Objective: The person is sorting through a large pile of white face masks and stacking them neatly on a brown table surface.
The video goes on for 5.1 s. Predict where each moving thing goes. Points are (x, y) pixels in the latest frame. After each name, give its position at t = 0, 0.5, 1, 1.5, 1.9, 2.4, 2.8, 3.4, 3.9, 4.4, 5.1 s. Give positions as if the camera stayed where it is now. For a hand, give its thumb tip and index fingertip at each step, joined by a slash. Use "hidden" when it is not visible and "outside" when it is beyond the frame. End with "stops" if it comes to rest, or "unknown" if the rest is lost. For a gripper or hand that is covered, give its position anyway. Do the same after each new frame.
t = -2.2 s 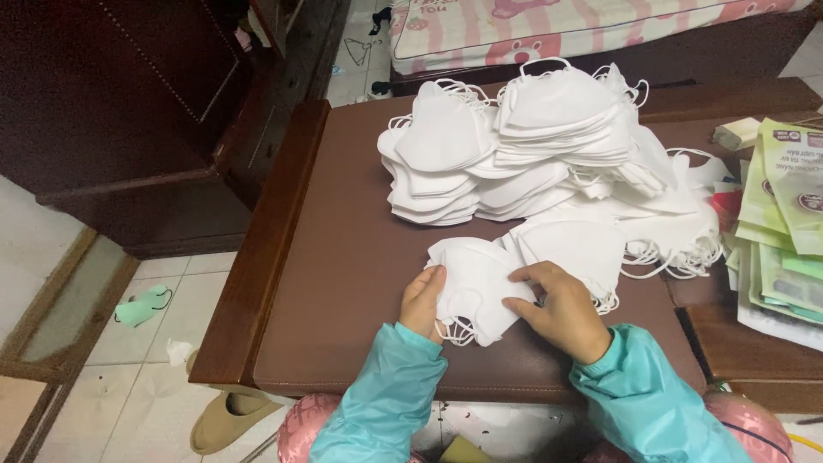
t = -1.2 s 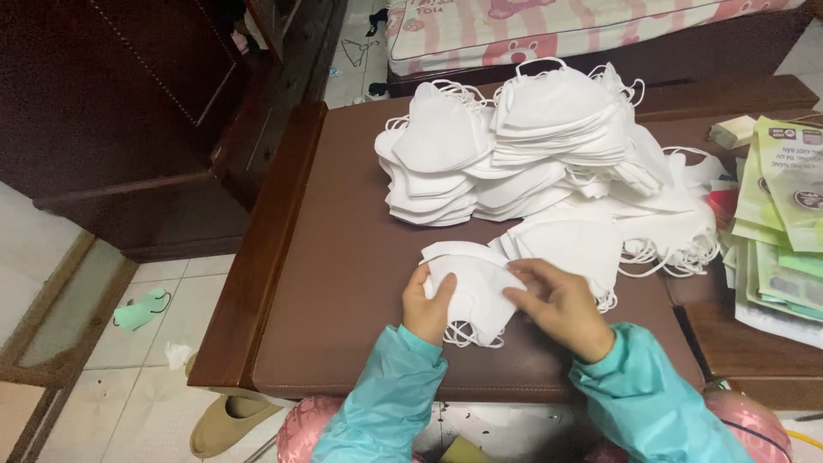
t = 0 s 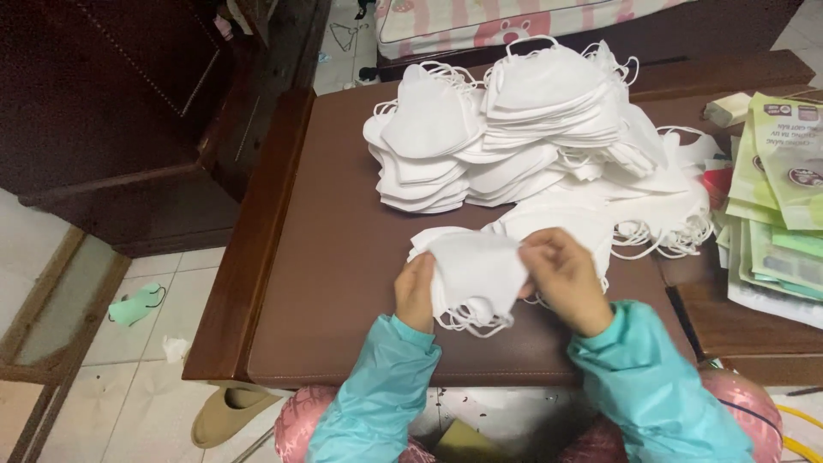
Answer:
white face mask: (563, 224) (563, 224) (485, 262) (466, 263) (466, 263) hidden hidden hidden hidden hidden hidden
white face mask: hidden hidden (562, 231) (562, 231) (556, 239) (484, 263) (469, 267) (469, 267) hidden hidden hidden
white face mask: hidden hidden hidden hidden hidden (562, 229) (562, 229) (556, 238) (480, 278) (472, 278) hidden
white face mask: hidden hidden hidden hidden hidden hidden hidden hidden (563, 219) (556, 239) (481, 272)
left hand: (433, 253)/(442, 248) (436, 259)/(432, 262) (426, 249)/(442, 262) (439, 259)/(434, 261) (431, 261)/(419, 242) (448, 265)/(443, 252) (440, 265)/(416, 230) (441, 264)/(447, 253) (448, 264)/(445, 255) (446, 268)/(450, 258) (446, 263)/(447, 262)
right hand: (525, 251)/(524, 243) (577, 245)/(593, 217) (522, 249)/(523, 240) (581, 240)/(607, 211) (593, 235)/(602, 230) (520, 250)/(526, 245) (582, 238)/(608, 205) (614, 214)/(610, 212) (527, 248)/(527, 233) (598, 231)/(606, 219) (525, 252)/(525, 237)

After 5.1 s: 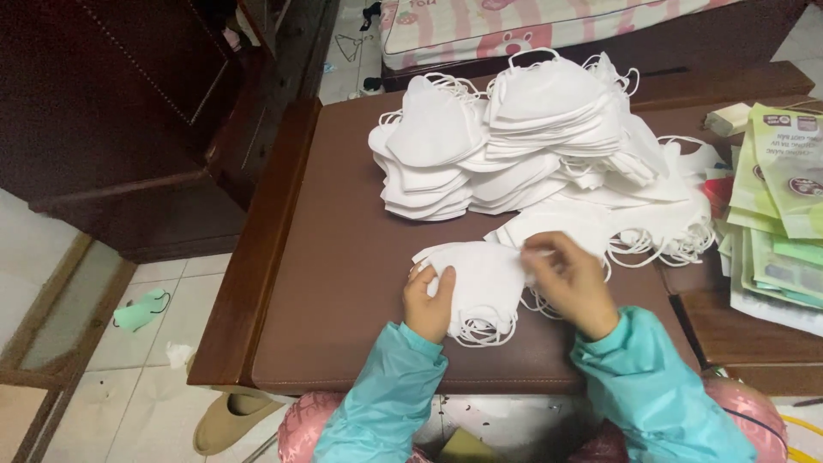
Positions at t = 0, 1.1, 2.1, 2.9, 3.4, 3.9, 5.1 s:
white face mask: (484, 279) (464, 267) hidden hidden hidden hidden hidden
white face mask: (566, 226) (551, 245) (452, 266) hidden hidden hidden hidden
white face mask: hidden hidden (518, 253) (475, 277) (475, 277) (475, 277) hidden
white face mask: hidden hidden hidden (545, 241) (543, 240) (535, 232) (470, 283)
left hand: (449, 270)/(450, 269) (422, 262)/(429, 254) (433, 258)/(446, 256) (451, 279)/(449, 251) (448, 278)/(451, 256) (449, 266)/(452, 256) (446, 269)/(461, 265)
right hand: (527, 259)/(528, 245) (595, 230)/(610, 225) (558, 238)/(570, 237) (575, 247)/(596, 214) (574, 242)/(588, 218) (574, 228)/(576, 219) (574, 227)/(576, 217)

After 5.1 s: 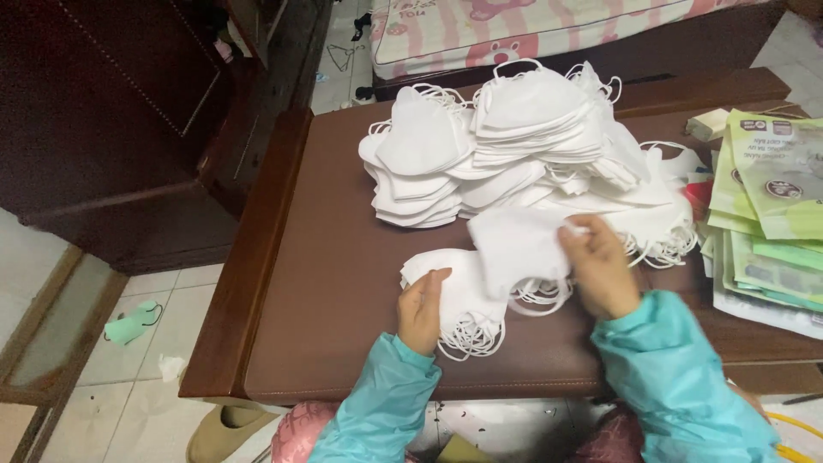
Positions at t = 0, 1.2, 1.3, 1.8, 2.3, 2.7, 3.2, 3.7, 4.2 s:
white face mask: (523, 248) (463, 285) (463, 285) hidden hidden hidden hidden hidden hidden
white face mask: hidden (542, 234) (502, 258) (469, 280) (469, 280) hidden hidden hidden hidden
white face mask: hidden hidden hidden (538, 243) (537, 235) (480, 280) (477, 281) hidden hidden
white face mask: hidden hidden hidden hidden hidden (533, 230) (534, 244) (499, 259) (479, 275)
left hand: (436, 273)/(451, 269) (445, 276)/(450, 269) (443, 276)/(451, 271) (444, 281)/(422, 254) (443, 276)/(446, 269) (444, 279)/(446, 280) (441, 279)/(444, 279) (436, 272)/(446, 265) (446, 280)/(444, 276)
right hand: (561, 230)/(563, 220) (586, 220)/(597, 213) (545, 244)/(555, 235) (562, 247)/(587, 212) (586, 219)/(589, 213) (520, 255)/(521, 243) (557, 238)/(566, 223) (534, 248)/(537, 249) (547, 252)/(577, 211)

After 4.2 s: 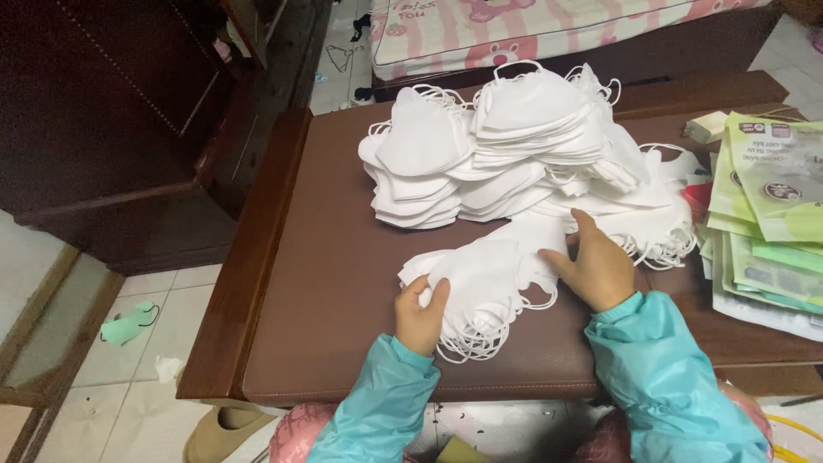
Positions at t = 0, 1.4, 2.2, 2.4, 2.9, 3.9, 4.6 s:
white face mask: (532, 244) (479, 282) (470, 275) hidden hidden hidden hidden
white face mask: hidden (515, 247) (551, 232) (478, 268) (438, 279) (560, 276) (460, 229)
white face mask: (530, 103) (530, 103) (530, 103) (530, 103) (530, 103) (585, 117) (538, 205)
left hand: (446, 281)/(444, 278) (443, 281)/(439, 280) (434, 280)/(434, 276) (423, 274)/(440, 273) (417, 286)/(403, 270) (539, 275)/(527, 289) (454, 224)/(445, 218)
right hand: (547, 254)/(577, 214) (526, 257)/(527, 245) (576, 231)/(574, 212) (512, 266)/(518, 243) (521, 194)/(522, 179) (597, 160)/(585, 145) (536, 153)/(529, 143)

